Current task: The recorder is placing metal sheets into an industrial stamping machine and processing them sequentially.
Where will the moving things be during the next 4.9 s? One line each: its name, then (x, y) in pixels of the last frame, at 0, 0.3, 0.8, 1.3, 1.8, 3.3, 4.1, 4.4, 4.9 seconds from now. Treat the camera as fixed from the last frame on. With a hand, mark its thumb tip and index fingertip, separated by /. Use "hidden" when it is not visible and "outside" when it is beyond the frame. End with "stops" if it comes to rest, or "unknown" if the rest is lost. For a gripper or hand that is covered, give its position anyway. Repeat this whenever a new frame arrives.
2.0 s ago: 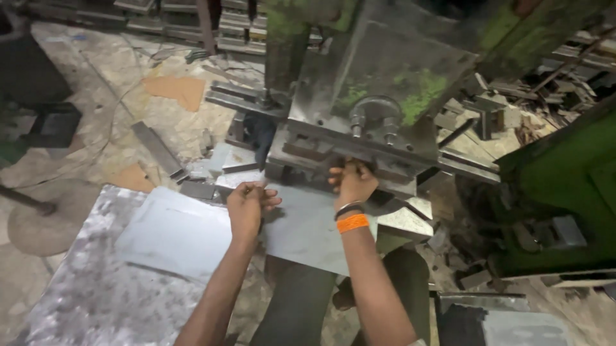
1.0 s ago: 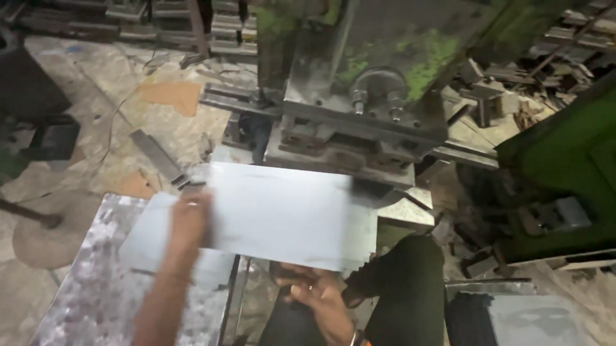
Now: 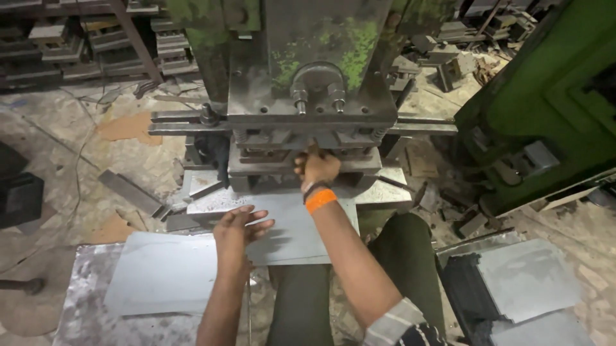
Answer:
grey metal sheet: (166, 273) (166, 273) (166, 273) (166, 273) (166, 273) (306, 194) (309, 143) (313, 145) (310, 150)
left hand: (244, 212)/(250, 208) (225, 219)/(231, 217) (225, 219)/(230, 218) (227, 216)/(231, 215) (221, 217)/(225, 215) (234, 187)/(246, 187) (244, 225)/(256, 220) (242, 225)/(253, 220) (227, 226)/(232, 223)
right hand: (313, 147)/(307, 152) (309, 151)/(308, 159) (310, 153)/(307, 161) (309, 155)/(304, 163) (310, 159)/(306, 166) (322, 223)/(326, 230) (309, 146)/(302, 156) (314, 147)/(306, 158) (313, 160)/(310, 168)

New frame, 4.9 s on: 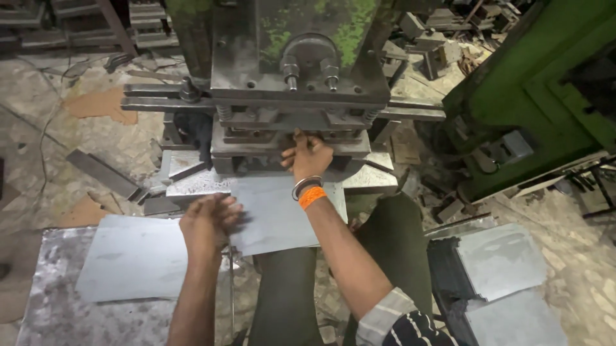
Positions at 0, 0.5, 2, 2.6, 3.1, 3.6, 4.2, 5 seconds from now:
grey metal sheet: (138, 258) (110, 282) (300, 158) (296, 115) (301, 116) (299, 138) (296, 166) (280, 216)
grey metal sheet: hidden (141, 257) (141, 257) (141, 257) (141, 257) (141, 257) (96, 280) (293, 176)
left hand: (209, 198)/(214, 196) (69, 264)/(29, 302) (237, 152)/(241, 155) (236, 171)/(251, 175) (216, 184)/(229, 184) (155, 214)/(167, 215) (83, 256)/(60, 274) (232, 167)/(230, 156)
right hand: (298, 134)/(295, 143) (297, 142)/(292, 145) (311, 181)/(312, 186) (291, 127)/(291, 124) (298, 129)/(295, 137) (300, 132)/(297, 135) (310, 191)/(307, 195) (301, 188)/(295, 196)

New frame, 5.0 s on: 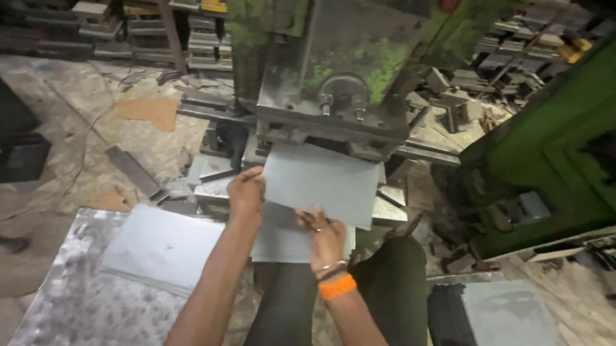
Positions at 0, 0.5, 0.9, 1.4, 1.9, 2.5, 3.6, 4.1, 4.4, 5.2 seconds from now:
grey metal sheet: (321, 185) (323, 159) (326, 145) (332, 144) (332, 150) hidden (294, 232) (296, 200) stops
grey metal sheet: (164, 248) (164, 248) (164, 248) (164, 248) (164, 248) (164, 248) (141, 253) (174, 222) (260, 224) (318, 177)
left hand: (260, 181)/(260, 172) (263, 193)/(258, 183) (268, 208)/(264, 200) (264, 209)/(260, 203) (214, 212)/(213, 205) (174, 227)/(129, 228) (123, 234)/(83, 258) (111, 208)/(104, 215) (202, 217)/(201, 220) (266, 184)/(268, 181)
right hand: (320, 209)/(313, 216) (329, 166)/(320, 174) (321, 150)/(322, 152) (328, 154)/(324, 161) (330, 160)/(325, 165) (332, 155)/(334, 155) (314, 253)/(313, 275) (249, 284)/(256, 248) (303, 279)/(302, 258) (324, 201)/(326, 205)

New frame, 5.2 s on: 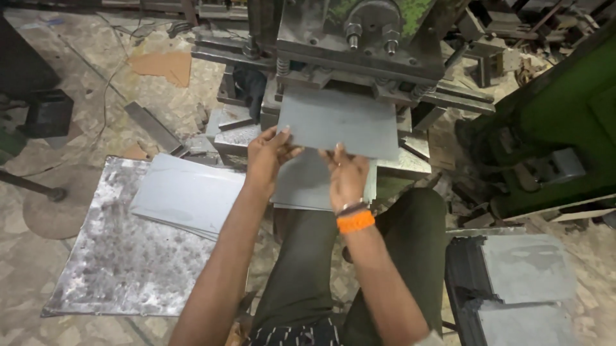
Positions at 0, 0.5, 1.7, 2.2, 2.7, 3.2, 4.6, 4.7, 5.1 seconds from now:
grey metal sheet: (339, 122) (344, 88) (349, 83) (353, 80) (352, 78) (346, 80) (334, 93) (331, 93) (303, 151)
left hand: (284, 130)/(286, 128) (295, 147)/(301, 145) (312, 159)/(317, 160) (314, 161)/(318, 162) (313, 161)/(317, 162) (311, 162)/(315, 163) (264, 153)/(267, 151) (262, 154)/(265, 153) (212, 147)/(211, 143)
right hand: (343, 149)/(345, 153) (344, 101)/(335, 99) (341, 101)/(341, 100) (341, 97)/(339, 106) (340, 98)/(335, 106) (339, 101)/(333, 109) (340, 113)/(339, 115) (339, 116)/(338, 117) (323, 188)/(314, 190)

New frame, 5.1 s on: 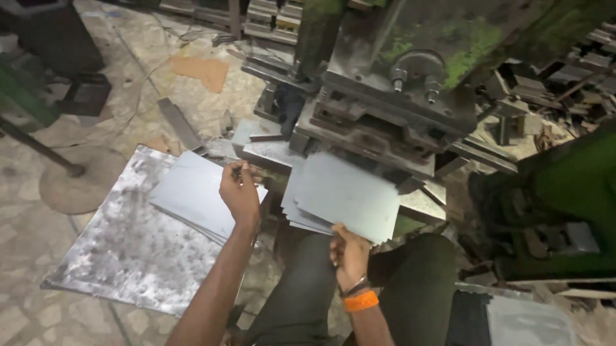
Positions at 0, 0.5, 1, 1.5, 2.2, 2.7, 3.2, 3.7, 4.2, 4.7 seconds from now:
grey metal sheet: (346, 197) (332, 205) (335, 203) (355, 212) stops
grey metal sheet: (197, 193) (197, 193) (200, 201) (194, 194) (270, 189) (341, 210) (354, 196) (360, 164) (369, 145) (369, 129)
left hand: (246, 168)/(246, 163) (239, 163)/(227, 148) (187, 175)/(144, 184) (168, 172)/(140, 173) (208, 171)/(206, 168) (292, 200)/(291, 183) (306, 202)/(302, 182) (316, 175)/(311, 158) (321, 168)/(321, 163) (333, 198)/(337, 195)
right hand: (343, 227)/(334, 227) (344, 227)/(334, 227) (342, 230)/(331, 231) (347, 228)/(343, 240) (266, 284)/(281, 236) (341, 246)/(344, 242) (351, 234)/(356, 237) (371, 196)/(377, 207) (370, 164)/(374, 168) (370, 137)/(366, 135)

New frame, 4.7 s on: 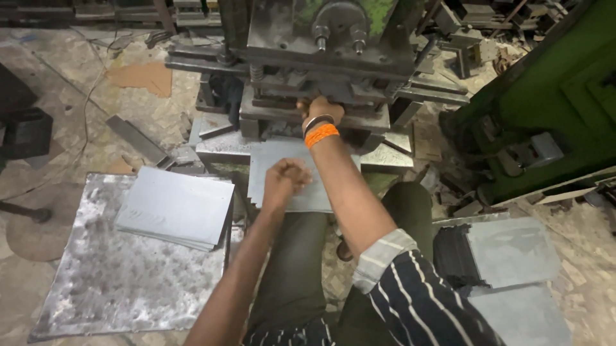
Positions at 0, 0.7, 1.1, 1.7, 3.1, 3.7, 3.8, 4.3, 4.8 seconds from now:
grey metal sheet: (177, 206) (177, 206) (177, 206) (177, 206) (173, 209) (164, 210) (164, 210) (161, 211) (165, 219)
left hand: (299, 170)/(303, 165) (301, 181)/(305, 177) (300, 182)/(305, 178) (187, 186)/(149, 176) (166, 192)/(120, 186) (199, 189)/(177, 182) (200, 189)/(178, 182) (196, 191)/(174, 184) (166, 192)/(124, 189)
right hand: (322, 100)/(318, 99) (319, 106)/(316, 113) (318, 107)/(316, 114) (322, 107)/(319, 116) (323, 102)/(317, 112) (321, 103)/(317, 112) (323, 107)/(318, 112) (320, 111)/(316, 117) (326, 106)/(321, 107)

